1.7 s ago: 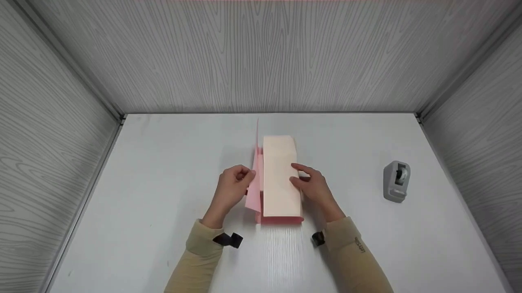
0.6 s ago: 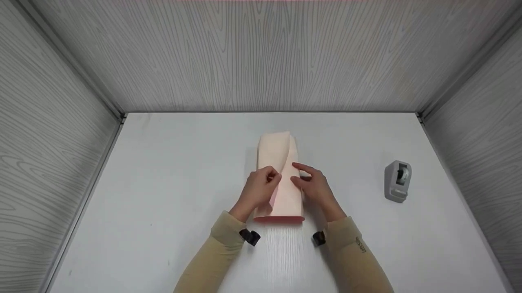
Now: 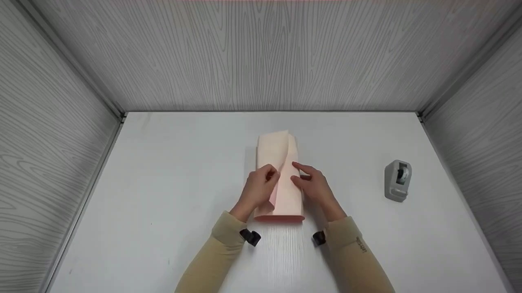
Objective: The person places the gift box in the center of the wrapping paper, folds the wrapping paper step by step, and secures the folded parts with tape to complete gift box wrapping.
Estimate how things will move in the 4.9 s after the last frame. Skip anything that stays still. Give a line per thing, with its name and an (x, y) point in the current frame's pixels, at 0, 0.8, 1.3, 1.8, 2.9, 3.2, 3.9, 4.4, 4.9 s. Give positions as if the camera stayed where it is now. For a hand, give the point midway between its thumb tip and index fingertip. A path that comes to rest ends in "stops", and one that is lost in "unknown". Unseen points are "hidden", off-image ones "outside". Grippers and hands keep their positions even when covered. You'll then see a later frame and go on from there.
left hand: (275, 171) (274, 170) (278, 173) (265, 170) (266, 169) (266, 170) (266, 171) stops

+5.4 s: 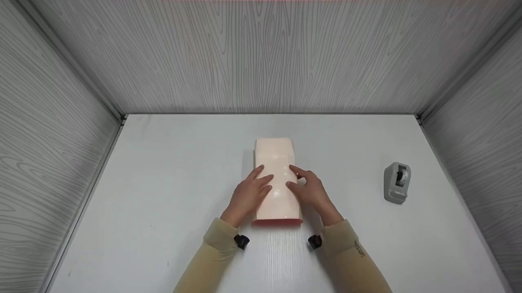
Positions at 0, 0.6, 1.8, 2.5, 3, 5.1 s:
right hand: (286, 170) (296, 171) (399, 176) (399, 187) (401, 186) (406, 186)

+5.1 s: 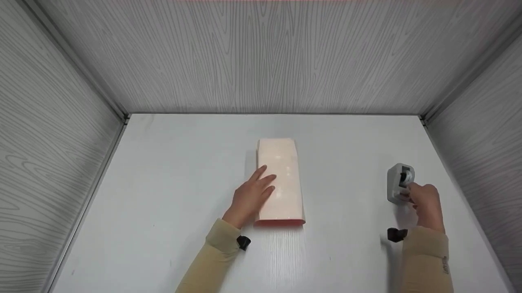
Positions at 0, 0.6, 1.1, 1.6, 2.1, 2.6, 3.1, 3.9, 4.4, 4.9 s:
piece of clear tape: (408, 186) (406, 191) (404, 197) (404, 200) (402, 200) (405, 203) (377, 189) (314, 175) (294, 167) (291, 165)
right hand: (409, 188) (405, 191) (401, 196) (401, 201) (402, 200) (405, 203) (371, 189) (311, 175) (295, 166) (290, 163)

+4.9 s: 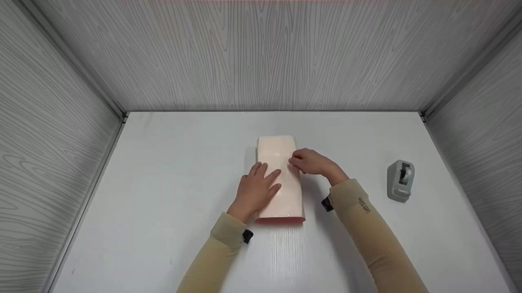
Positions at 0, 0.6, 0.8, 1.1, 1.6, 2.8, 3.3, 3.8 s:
right hand: (289, 160) (286, 161) (288, 162) (289, 161) (292, 163) (293, 160) (297, 167) (301, 168)

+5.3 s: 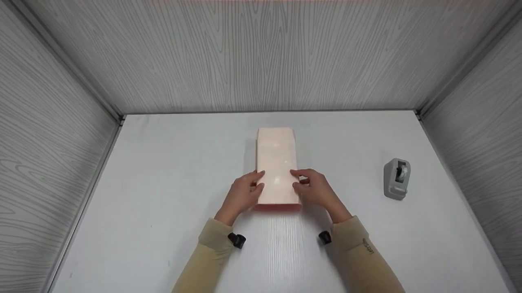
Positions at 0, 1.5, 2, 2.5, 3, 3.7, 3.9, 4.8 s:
left hand: (261, 174) (261, 173) (259, 169) (260, 169) (258, 170) (260, 168) (260, 167) (269, 168)

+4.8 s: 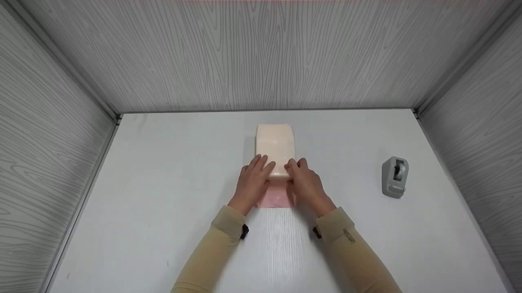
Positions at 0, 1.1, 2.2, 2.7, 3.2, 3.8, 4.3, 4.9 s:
right hand: (285, 167) (284, 168) (294, 177) (293, 180) (292, 182) (293, 185) (293, 188) (295, 192)

